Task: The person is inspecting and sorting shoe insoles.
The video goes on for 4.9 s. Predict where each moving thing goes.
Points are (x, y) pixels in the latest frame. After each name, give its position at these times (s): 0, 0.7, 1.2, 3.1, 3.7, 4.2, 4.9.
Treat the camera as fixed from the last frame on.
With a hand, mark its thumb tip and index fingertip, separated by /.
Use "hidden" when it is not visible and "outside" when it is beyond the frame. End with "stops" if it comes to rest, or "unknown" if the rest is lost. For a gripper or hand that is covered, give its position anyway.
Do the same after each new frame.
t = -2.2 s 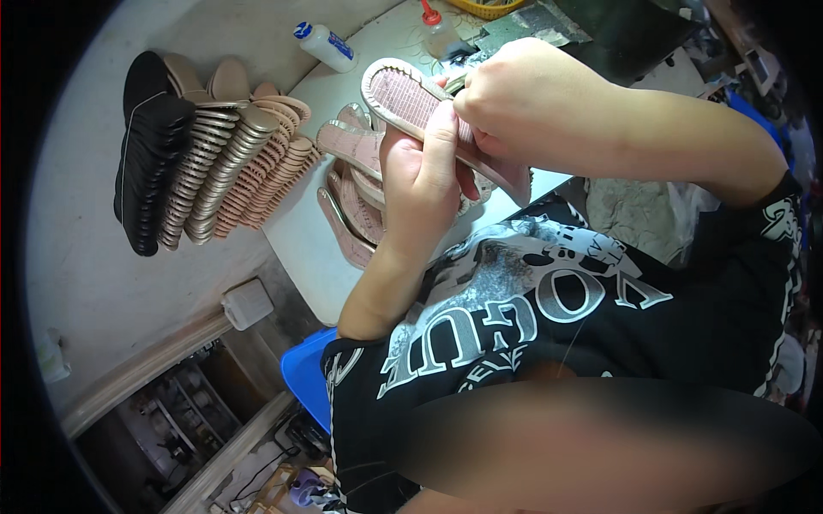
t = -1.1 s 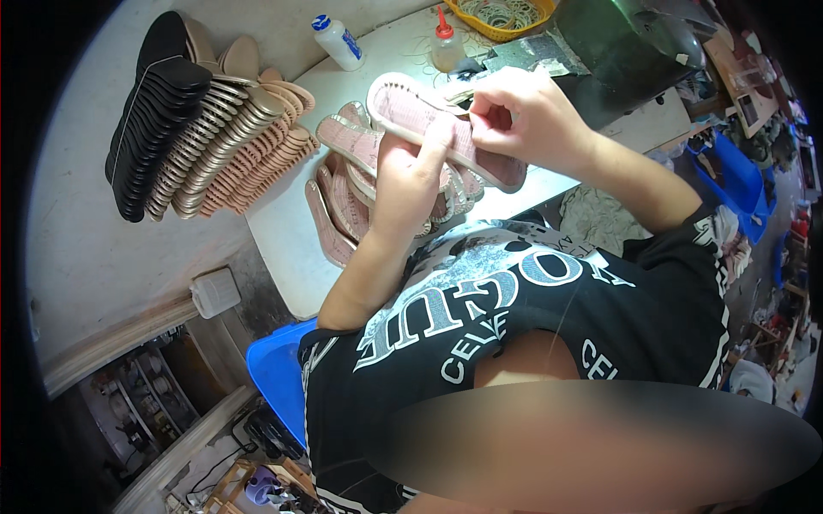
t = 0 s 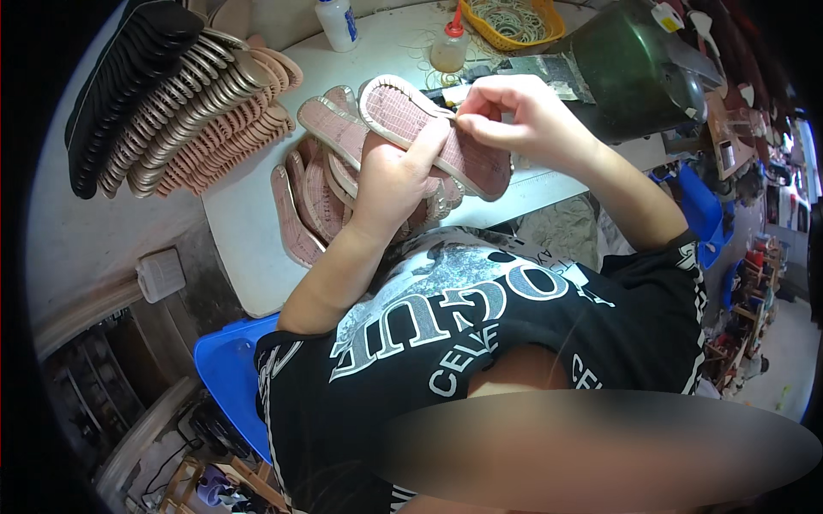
pink insole with gold trim: (435, 137) (442, 131) (442, 133) (390, 139) (360, 152) (367, 151) (367, 153)
pink insole with gold trim: (292, 221) (292, 221) (292, 221) (292, 221) (292, 221) (300, 235) (308, 235)
left hand: (441, 128)/(448, 123) (424, 93)/(443, 103) (443, 93)/(449, 105) (370, 67)/(382, 77) (294, 210)/(302, 211) (302, 205)/(306, 189) (296, 192)/(315, 185)
right hand: (463, 133)/(472, 123) (460, 97)/(461, 106) (466, 118)/(473, 112) (427, 199)/(447, 206) (378, 181)/(378, 140) (386, 179)/(387, 145) (386, 184)/(386, 149)

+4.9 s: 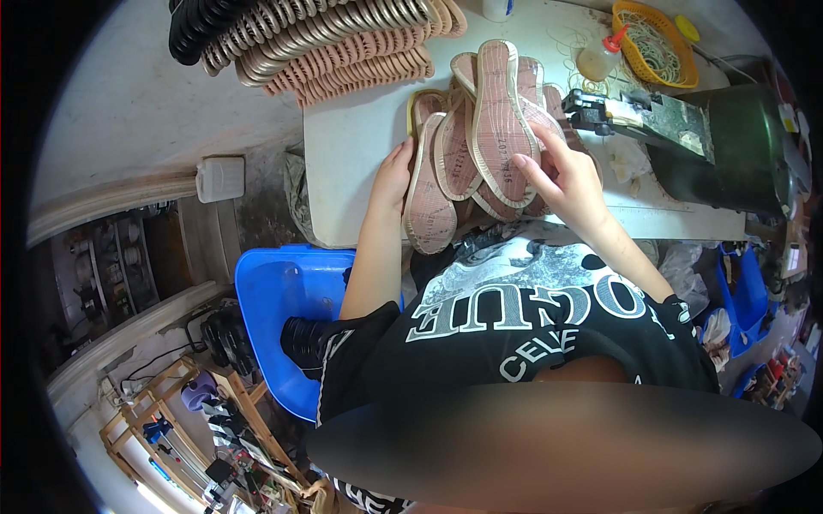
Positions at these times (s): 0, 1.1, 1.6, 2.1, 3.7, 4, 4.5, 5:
pink insole with gold trim: (500, 126) (478, 126) (474, 148) stops
pink insole with yellow edge: hidden (371, 148) (343, 167) (478, 119) (589, 122) (586, 118) (584, 106) (577, 95)
pink insole with gold trim: (428, 184) (411, 190) (377, 198) stops
pink insole with gold trim: (423, 118) (387, 150) (391, 172) hidden hidden hidden hidden hidden
left hand: (411, 137)/(430, 138) (366, 140)/(387, 153) (313, 150)/(324, 159) (415, 99)/(438, 109) (597, 69)/(561, 71) (595, 64)/(557, 61) (599, 103)/(604, 61) (589, 91)/(564, 72)
right hand: (520, 164)/(528, 131) (499, 181)/(505, 127) (511, 198)/(500, 173) (533, 160)/(499, 157) (622, 177)/(599, 167) (607, 179)/(584, 174) (603, 141)/(578, 136) (612, 130)/(583, 122)

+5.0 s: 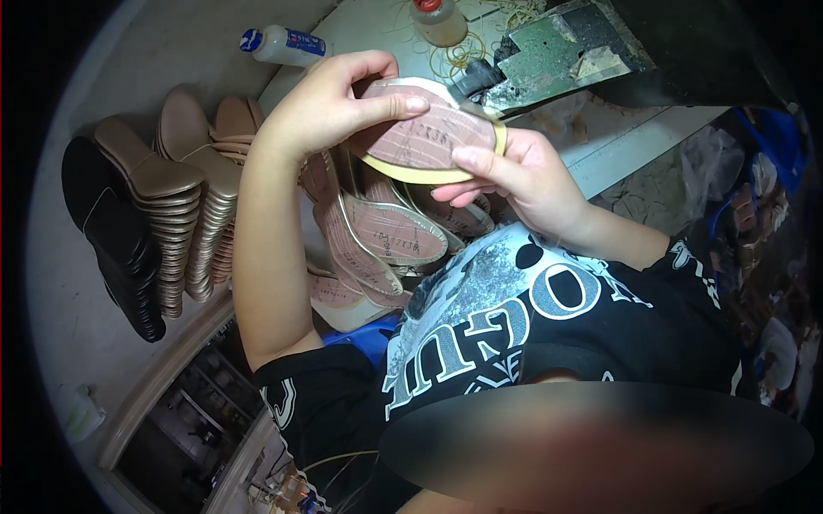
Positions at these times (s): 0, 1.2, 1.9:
pink insole with yellow edge: (409, 128) (433, 198) (475, 165)
left hand: (421, 107)/(388, 102) (435, 135)/(416, 155) (446, 142)/(432, 162)
right hand: (464, 149)/(437, 151) (462, 106)/(442, 119) (482, 155)/(469, 150)

